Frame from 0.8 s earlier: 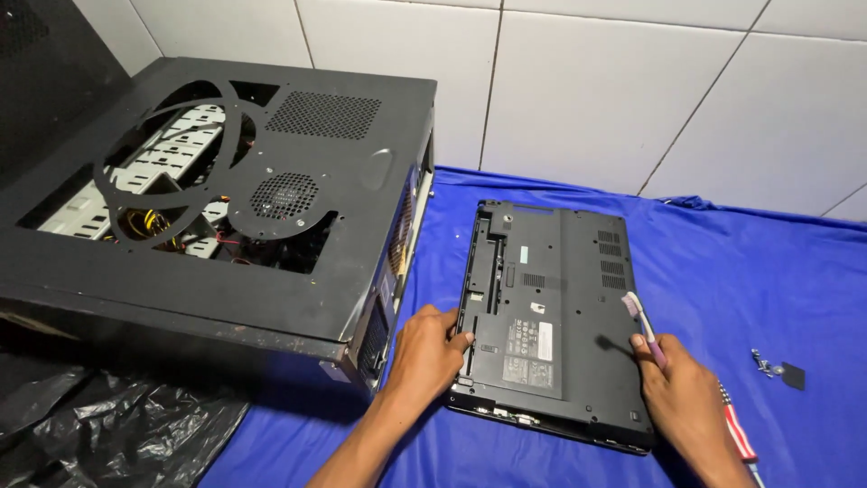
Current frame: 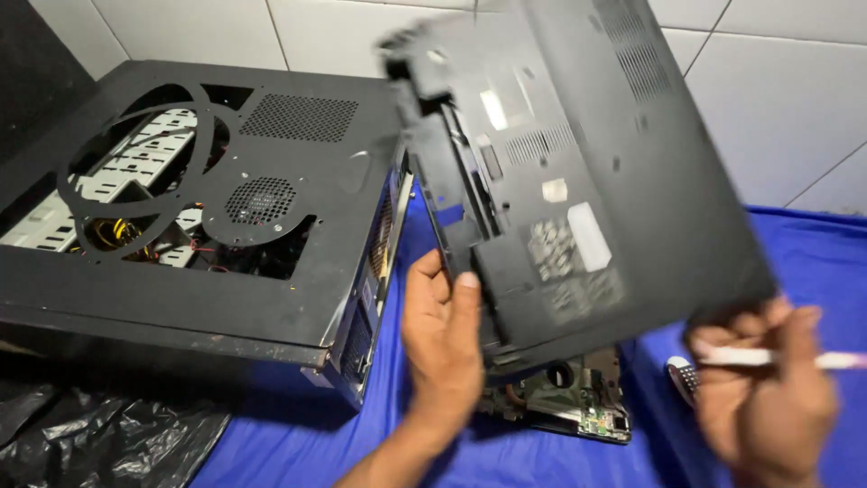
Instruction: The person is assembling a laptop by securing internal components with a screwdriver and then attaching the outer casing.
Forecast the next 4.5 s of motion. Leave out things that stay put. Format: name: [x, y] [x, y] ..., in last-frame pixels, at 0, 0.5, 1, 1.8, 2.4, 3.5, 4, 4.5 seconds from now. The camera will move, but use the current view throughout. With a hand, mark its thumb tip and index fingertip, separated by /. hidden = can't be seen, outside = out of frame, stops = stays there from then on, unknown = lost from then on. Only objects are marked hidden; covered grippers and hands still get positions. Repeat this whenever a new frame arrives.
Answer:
black laptop bottom cover: [569, 176] [705, 213] [700, 375] [534, 289] [534, 312] [534, 319] [543, 311] [680, 194]
red Acer laptop: [555, 386] [555, 386] [555, 386] [555, 386] [555, 386] [558, 330] [645, 335] outside
pink and white toothbrush: [786, 359] hidden hidden [641, 326] [635, 370] [636, 354] [654, 364] [794, 370]
left hand: [471, 279]/[461, 254] [497, 319]/[478, 305] [585, 378]/[560, 323] [471, 267]/[458, 258] [477, 290]/[448, 265] [475, 283]/[447, 308] [505, 288]/[487, 283] [549, 322]/[551, 251]

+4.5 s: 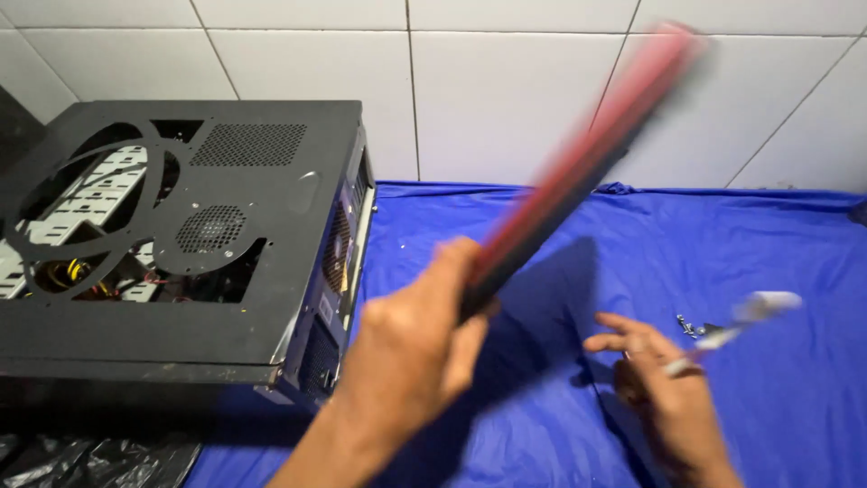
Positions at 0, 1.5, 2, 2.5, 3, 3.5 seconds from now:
red Acer laptop: [572, 174] [521, 340] stops
pink and white toothbrush: [718, 339] [727, 368] [650, 356] [657, 376] [739, 363] [720, 369]
left hand: [479, 318]/[470, 252] [497, 403]/[508, 393] [491, 414]/[505, 395] [422, 389]/[392, 350] [410, 425]/[407, 366] [397, 296]/[398, 276]
right hand: [631, 340]/[599, 318] [698, 376]/[700, 359] [638, 374]/[639, 376] [654, 390]/[657, 384] [669, 393]/[656, 376] [648, 404]/[633, 390]

